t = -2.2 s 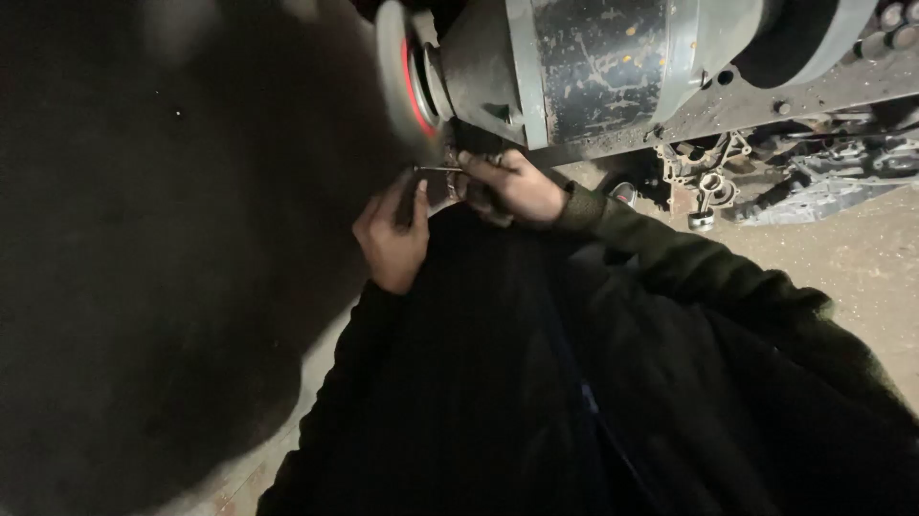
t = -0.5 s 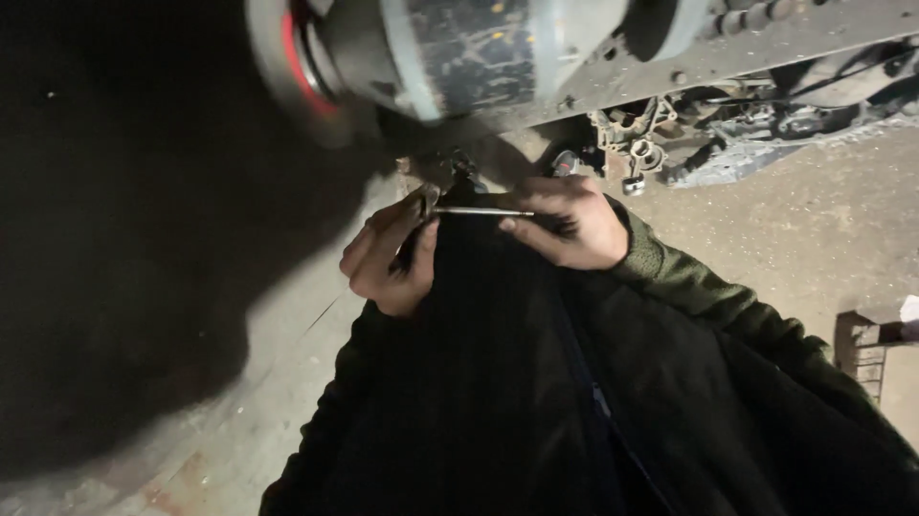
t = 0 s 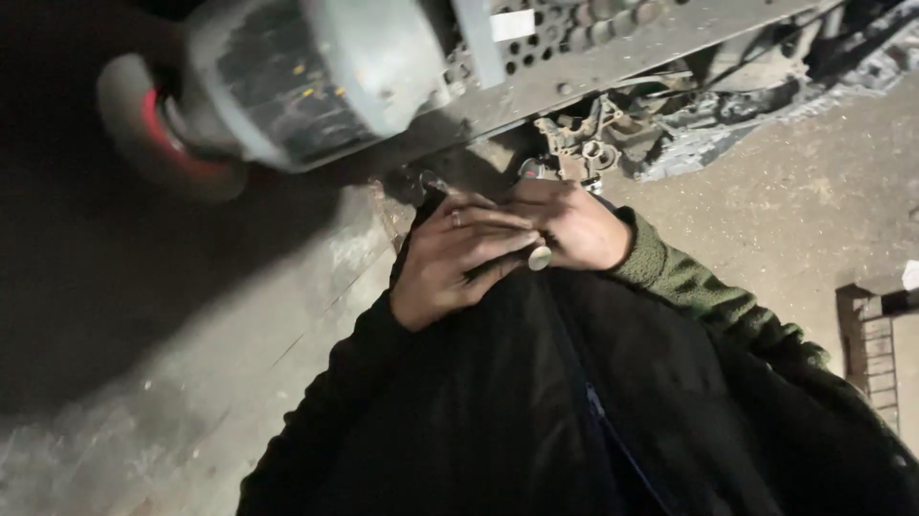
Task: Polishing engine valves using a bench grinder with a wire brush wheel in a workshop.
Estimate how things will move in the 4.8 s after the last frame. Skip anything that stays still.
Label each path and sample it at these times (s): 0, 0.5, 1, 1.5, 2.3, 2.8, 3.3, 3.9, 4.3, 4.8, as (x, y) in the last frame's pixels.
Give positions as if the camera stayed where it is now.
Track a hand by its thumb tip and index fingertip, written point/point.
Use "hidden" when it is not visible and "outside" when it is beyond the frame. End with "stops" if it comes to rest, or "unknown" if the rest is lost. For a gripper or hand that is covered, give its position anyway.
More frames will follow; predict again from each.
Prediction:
steel engine valve: (537, 254) (579, 238) (456, 209) (238, 201) (237, 202) (244, 228) (385, 232) (693, 12) hidden hidden
left hand: (523, 262)/(532, 238) (570, 243)/(581, 218) (431, 210)/(436, 190) (248, 201)/(263, 174) (252, 204)/(270, 180) (240, 224)/(262, 230) (378, 247)/(379, 226) (427, 219)/(422, 198) (435, 225)/(429, 205) (434, 231)/(432, 212)
right hand: (520, 260)/(490, 213) (575, 229)/(566, 209) (484, 221)/(473, 199) (278, 219)/(239, 194) (268, 224)/(240, 200) (288, 243)/(274, 217) (391, 264)/(378, 197) (689, 7)/outside outside outside

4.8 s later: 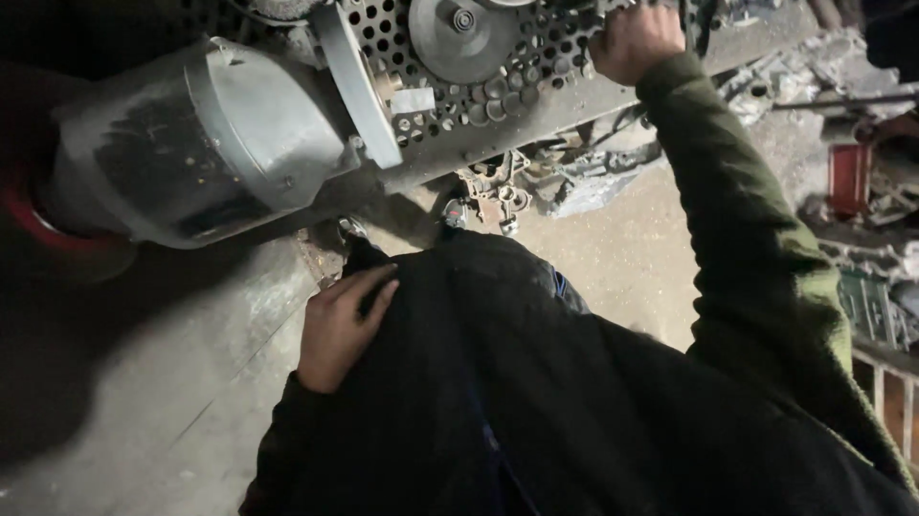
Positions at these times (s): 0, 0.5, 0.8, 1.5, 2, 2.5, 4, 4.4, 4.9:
steel engine valve: (609, 20) (389, 315) (218, 358) (161, 286) (162, 289) (166, 285) (168, 284) (159, 285) (155, 287)
left hand: (394, 285)/(392, 267) (364, 333)/(372, 305) (195, 368)/(197, 352) (130, 309)/(148, 298) (131, 301)/(137, 291) (140, 296)/(146, 285) (141, 301)/(146, 288) (132, 304)/(138, 290) (122, 304)/(122, 292)
right hand: (597, 47)/(621, 36) (409, 313)/(403, 310) (236, 354)/(204, 335) (203, 301)/(204, 286) (195, 299)/(188, 288) (192, 302)/(191, 292) (189, 304)/(195, 293) (176, 303)/(186, 289) (177, 300)/(179, 285)

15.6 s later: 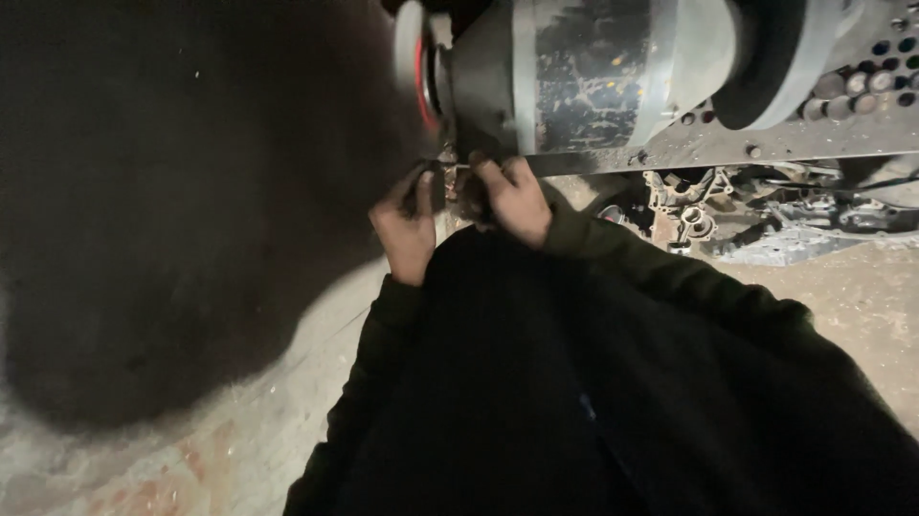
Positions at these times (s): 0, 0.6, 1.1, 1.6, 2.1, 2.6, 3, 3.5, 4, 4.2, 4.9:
right hand: (473, 162)/(470, 198) (475, 157)/(475, 182) (472, 161)/(477, 161) (471, 162)/(469, 167) (470, 162)/(467, 177) (472, 163)/(471, 168) (469, 166)/(472, 167) (472, 164)/(468, 169) (465, 159)/(463, 170) (465, 172)/(463, 169) (473, 162)/(473, 172)

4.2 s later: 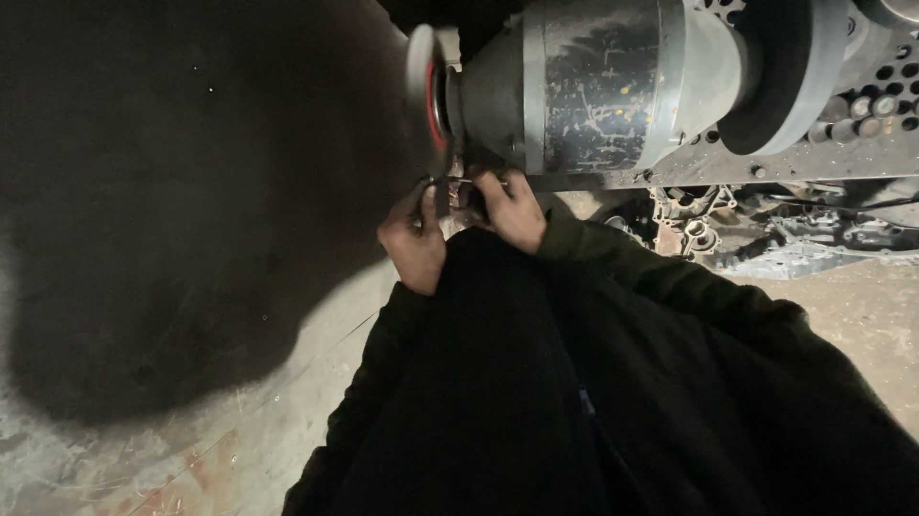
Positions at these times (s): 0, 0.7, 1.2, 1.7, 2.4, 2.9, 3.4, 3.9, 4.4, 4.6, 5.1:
steel engine valve: (465, 181) (467, 183) (468, 183) (475, 180) (470, 180) (474, 184) (481, 185) stops
left hand: (430, 190)/(425, 182) (433, 189)/(426, 181) (439, 192)/(431, 182) (445, 192)/(438, 179) (438, 188)/(434, 180) (446, 195)/(441, 190) (453, 196)/(444, 186) stops
right hand: (477, 186)/(476, 183) (486, 177)/(485, 187) (481, 177)/(478, 192) (489, 174)/(486, 191) (488, 174)/(479, 186) (483, 183)/(480, 173) (492, 174)/(484, 192) (492, 176)/(483, 191) (491, 179)/(481, 191) (490, 186)/(488, 215) (493, 192)/(488, 201)

